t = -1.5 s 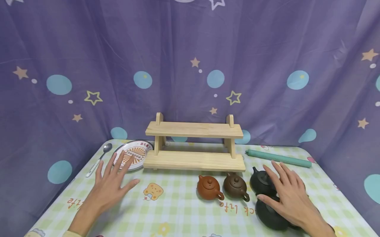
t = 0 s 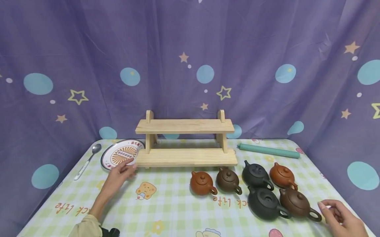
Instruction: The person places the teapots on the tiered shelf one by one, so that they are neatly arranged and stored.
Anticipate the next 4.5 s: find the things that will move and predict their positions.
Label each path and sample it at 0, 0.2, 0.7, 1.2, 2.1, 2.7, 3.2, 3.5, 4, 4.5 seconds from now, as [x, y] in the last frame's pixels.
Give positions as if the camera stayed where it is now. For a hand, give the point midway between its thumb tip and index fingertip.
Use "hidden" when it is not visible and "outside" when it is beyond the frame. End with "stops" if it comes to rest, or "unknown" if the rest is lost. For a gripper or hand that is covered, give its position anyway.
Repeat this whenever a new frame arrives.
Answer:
brown clay teapot: [296, 204] [296, 204] [296, 204] [296, 204] [297, 203] [297, 203] [298, 201] [297, 196] [285, 183] [268, 170]

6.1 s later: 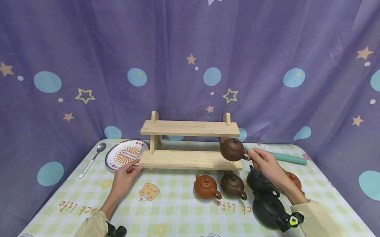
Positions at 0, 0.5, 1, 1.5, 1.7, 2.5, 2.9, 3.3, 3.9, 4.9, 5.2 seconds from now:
brown clay teapot: [232, 149] [225, 145] [215, 141] [207, 137] [204, 136] [194, 131] [190, 128] [186, 127] [183, 125] [177, 124] [176, 123]
right hand: [244, 155] [235, 150] [225, 146] [217, 142] [214, 141] [203, 135] [198, 132] [193, 131] [190, 129] [184, 127] [182, 126]

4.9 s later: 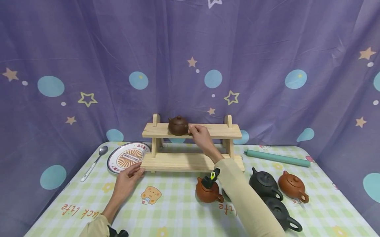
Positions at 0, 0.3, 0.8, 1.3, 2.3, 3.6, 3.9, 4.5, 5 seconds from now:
right hand: [185, 129] [183, 129] [179, 128] [177, 127] [181, 126] [222, 144] [232, 151] [258, 172] [276, 186]

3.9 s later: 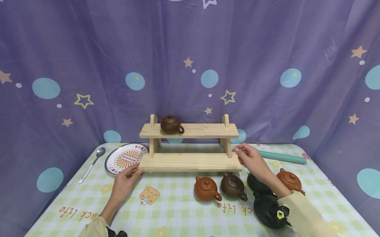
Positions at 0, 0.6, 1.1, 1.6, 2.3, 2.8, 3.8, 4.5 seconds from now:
right hand: [229, 150] [255, 170] [273, 183] [284, 199] [288, 214] [286, 220] stops

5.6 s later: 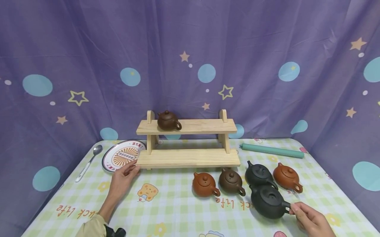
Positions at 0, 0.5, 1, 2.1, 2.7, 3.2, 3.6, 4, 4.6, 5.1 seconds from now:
large black clay teapot: [268, 202] [265, 194] [256, 183] [235, 161] [226, 151] [220, 144] [215, 140] [211, 136] [206, 131] [201, 127]
right hand: [287, 208] [283, 199] [273, 187] [250, 163] [240, 153] [232, 146] [227, 142] [223, 137] [217, 132] [212, 128]

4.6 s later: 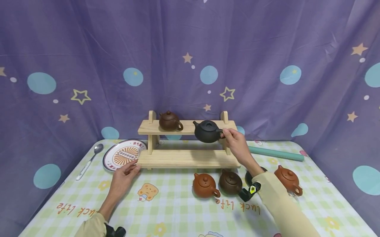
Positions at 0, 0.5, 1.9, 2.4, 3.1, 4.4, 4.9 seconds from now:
large black clay teapot: [207, 132] [202, 128] [197, 123] stops
right hand: [218, 134] [213, 129] [205, 124] [203, 123] [203, 122] [221, 134] [229, 145]

